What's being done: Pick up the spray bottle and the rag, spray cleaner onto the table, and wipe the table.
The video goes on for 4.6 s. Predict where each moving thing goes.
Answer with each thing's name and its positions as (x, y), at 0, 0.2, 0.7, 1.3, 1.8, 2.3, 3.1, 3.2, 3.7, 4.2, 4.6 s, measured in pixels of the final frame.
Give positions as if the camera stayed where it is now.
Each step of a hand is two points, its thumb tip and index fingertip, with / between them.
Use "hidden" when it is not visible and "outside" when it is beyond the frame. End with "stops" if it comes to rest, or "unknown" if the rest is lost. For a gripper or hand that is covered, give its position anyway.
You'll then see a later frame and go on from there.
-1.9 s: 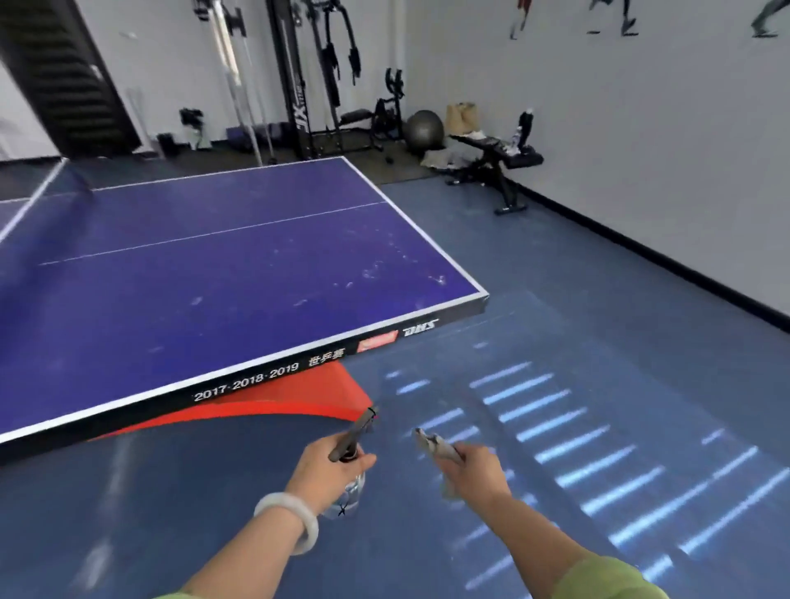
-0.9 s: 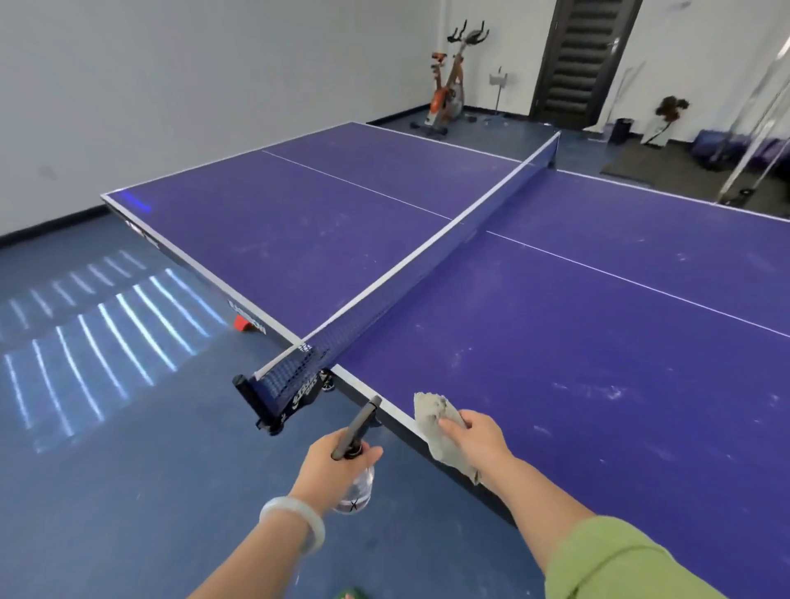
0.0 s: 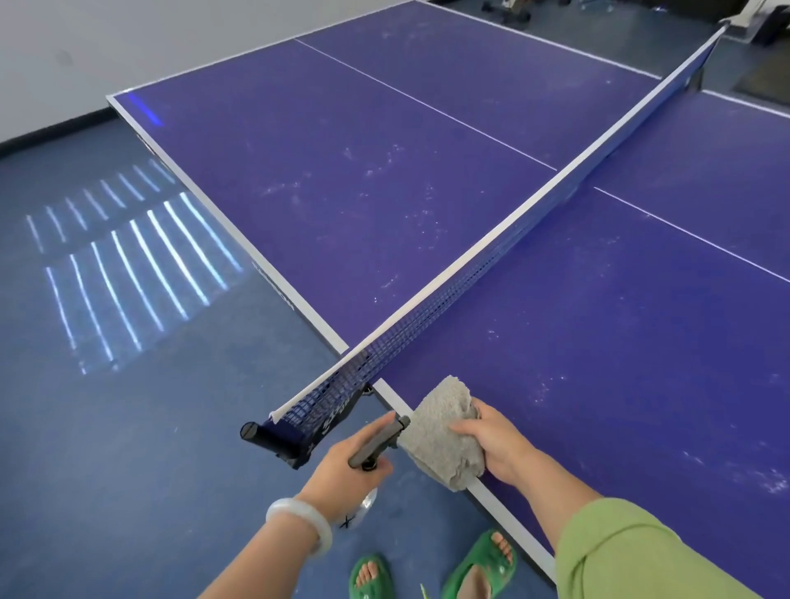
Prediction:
clear spray bottle with black trigger: (367, 474) (370, 474) (382, 480) (373, 472) (364, 485) (376, 485) (354, 460) (351, 459) (361, 449) (371, 431) (378, 406)
grey rag: (444, 433) (447, 434) (445, 440) (440, 441) (439, 444) (441, 443) (461, 356) (454, 396) (474, 350) (480, 323) (458, 357)
left hand: (386, 464)/(399, 421) (391, 471)/(406, 450) (401, 482)/(414, 454) (393, 475)/(400, 445) (381, 492)/(390, 459) (395, 494)/(406, 460) (386, 433)/(380, 410) (384, 432)/(378, 408) (385, 439)/(377, 414) (391, 414)/(388, 393) (401, 389)/(394, 358)
right hand: (450, 428)/(443, 407) (457, 440)/(444, 409) (455, 448)/(440, 417) (452, 453)/(439, 420) (448, 451)/(440, 418) (453, 453)/(440, 422) (457, 361)/(445, 337) (434, 399)/(424, 370) (458, 362)/(449, 329) (454, 326)/(453, 303) (442, 372)/(430, 339)

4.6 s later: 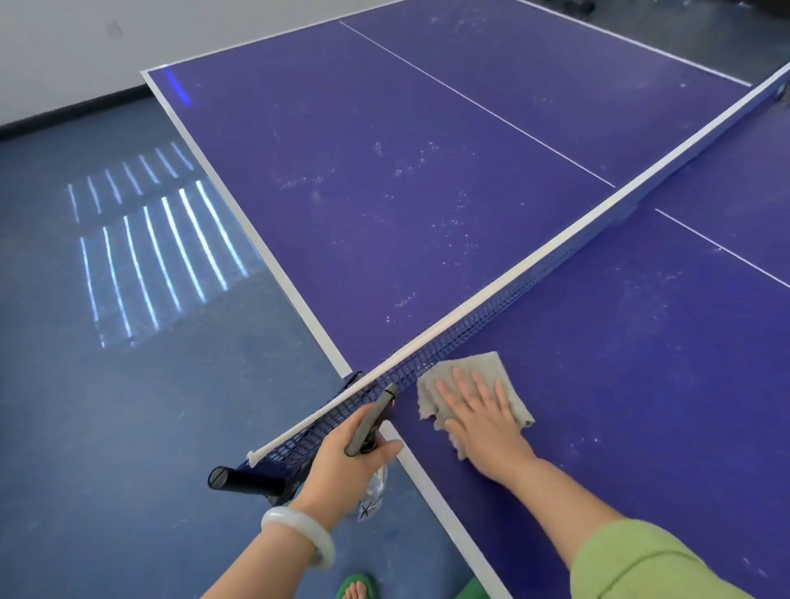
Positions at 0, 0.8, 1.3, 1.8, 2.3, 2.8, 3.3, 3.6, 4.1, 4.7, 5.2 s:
clear spray bottle with black trigger: (373, 459) (442, 384) (431, 389) stops
grey rag: (474, 400) (552, 443) (503, 475) (505, 527) outside outside (619, 487) (705, 503) (715, 427) (722, 456) (697, 538)
left hand: (402, 441)/(397, 403) (472, 384)/(465, 352) (430, 439)/(406, 401) (448, 468)/(455, 442) (488, 503)/(489, 471) (527, 441)/(509, 400) (526, 437)/(501, 404) (532, 429)/(501, 405) (531, 431)/(501, 406) (527, 437)/(501, 403) (525, 439)/(504, 405)
right hand: (454, 414)/(445, 374) (530, 440)/(532, 415) (482, 462)/(489, 438) (481, 521)/(495, 480) outside/(571, 561) outside/(632, 557) (588, 472)/(602, 432) (673, 473)/(701, 452) (689, 405)/(721, 387) (693, 430)/(728, 414) (677, 505)/(709, 492)

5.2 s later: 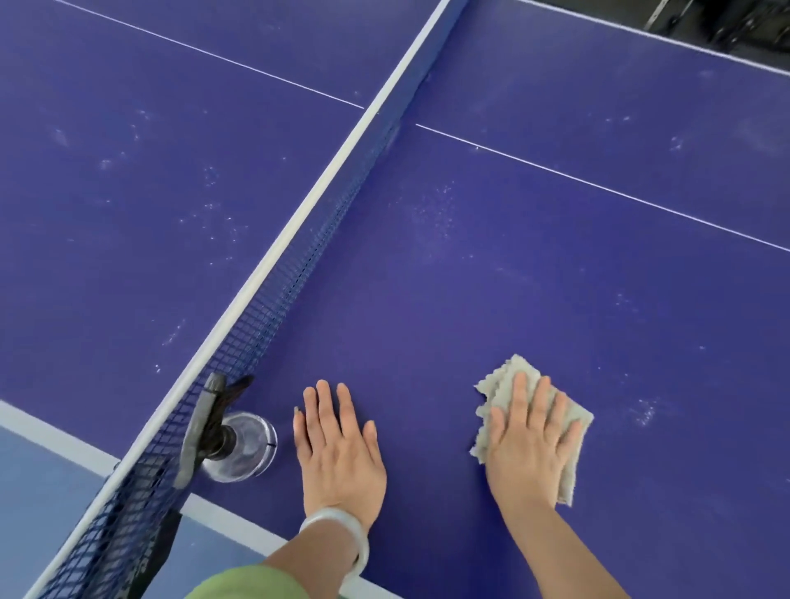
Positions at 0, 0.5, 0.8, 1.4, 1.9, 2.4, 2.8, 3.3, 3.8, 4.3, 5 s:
grey rag: (531, 427) (423, 440) (467, 362) (497, 457) (588, 545) outside outside (764, 542) (697, 440) (635, 467) (754, 574)
left hand: (364, 425)/(336, 396) (341, 464)/(322, 418) (342, 461)/(320, 415) (341, 461)/(322, 415) (418, 462)/(396, 414) (503, 449)/(466, 401) stops
right hand: (508, 408)/(528, 379) (390, 435)/(414, 395) (441, 350)/(461, 319) (468, 436)/(497, 405) (560, 514)/(593, 482) (684, 569)/(718, 552) (761, 559)/outside (737, 507)/(776, 489) (666, 426)/(676, 397) (606, 464)/(594, 421) (725, 545)/(745, 509)

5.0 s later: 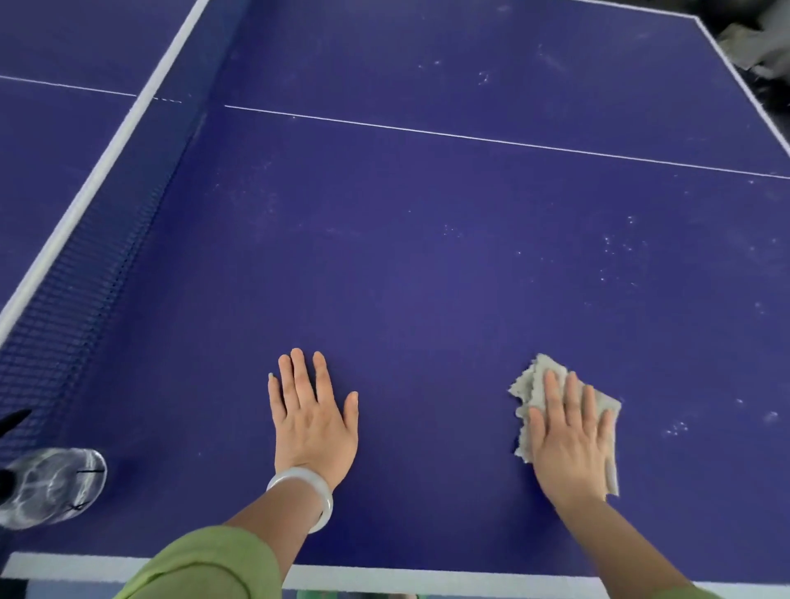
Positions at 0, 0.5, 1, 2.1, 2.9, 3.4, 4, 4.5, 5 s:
grey rag: (567, 424) (545, 508) (581, 512) (710, 475) (555, 377) (583, 377) (696, 409) (727, 494) (722, 498)
left hand: (347, 392)/(311, 361) (347, 395)/(311, 364) (364, 392)/(341, 359) (491, 399)/(447, 369) (492, 397)/(447, 371) (492, 395)/(447, 371) (493, 398)/(447, 370) (493, 400)/(447, 372) (583, 409)/(562, 370)
right hand: (543, 409)/(557, 375) (517, 499)/(530, 455) (551, 490)/(583, 460) (682, 446)/(706, 423) (532, 385)/(532, 344) (562, 372)/(572, 342) (671, 386)/(698, 370) (703, 470)/(731, 446) (689, 481)/(705, 449)

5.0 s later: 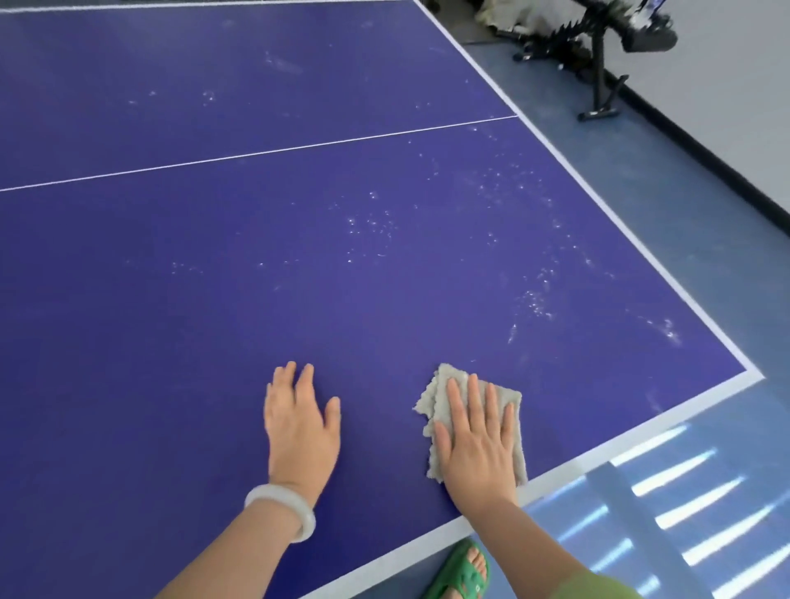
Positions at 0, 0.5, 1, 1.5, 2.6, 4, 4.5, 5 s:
grey rag: (472, 424) (583, 421) (592, 362) (586, 303) (586, 357) (623, 402) (702, 368) (685, 333)
left hand: (329, 399)/(304, 368) (397, 383)/(358, 368) (397, 381)/(358, 365) (396, 379)/(357, 366) (397, 380)/(357, 363) (409, 376)/(380, 353) (513, 347)/(468, 332) (515, 342)/(467, 332)
right hand: (442, 422)/(455, 384) (555, 405)/(567, 380) (572, 349)/(584, 325) (562, 297)/(575, 273) (564, 350)/(572, 323) (601, 397)/(605, 366) (681, 364)/(670, 339) (666, 334)/(660, 307)

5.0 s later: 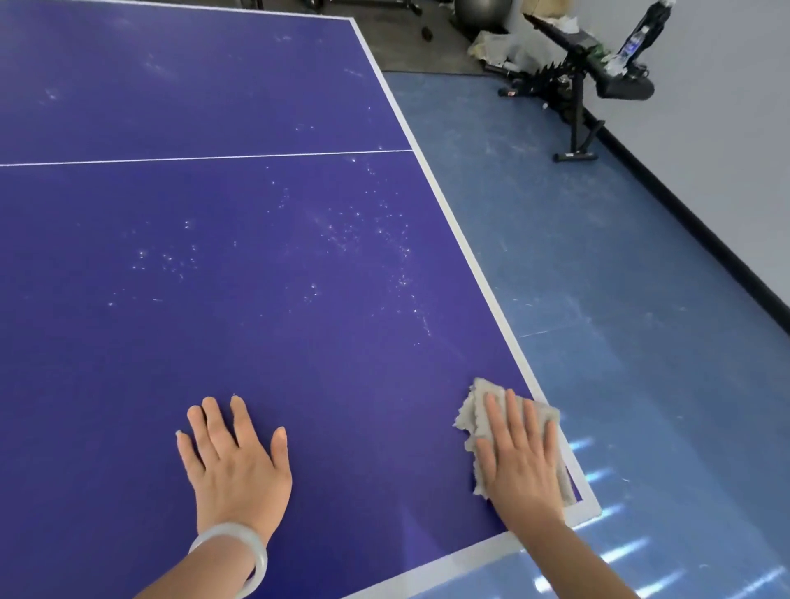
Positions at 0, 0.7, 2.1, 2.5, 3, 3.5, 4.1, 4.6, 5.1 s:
grey rag: (512, 440) (516, 383) (497, 376) (414, 363) (443, 364) (459, 299) (421, 234) (427, 240) (447, 267)
left hand: (274, 435)/(227, 411) (274, 433)/(228, 411) (272, 432)/(229, 414) (272, 433)/(230, 413) (270, 402)/(243, 407) (308, 360)/(251, 357) stops
right hand: (487, 438)/(495, 400) (497, 373)/(509, 343) (471, 368)/(486, 336) (391, 385)/(382, 359) (416, 360)/(426, 331) (438, 300)/(441, 276) (399, 232)/(404, 210) (402, 239)/(410, 215) (425, 265)/(432, 242)

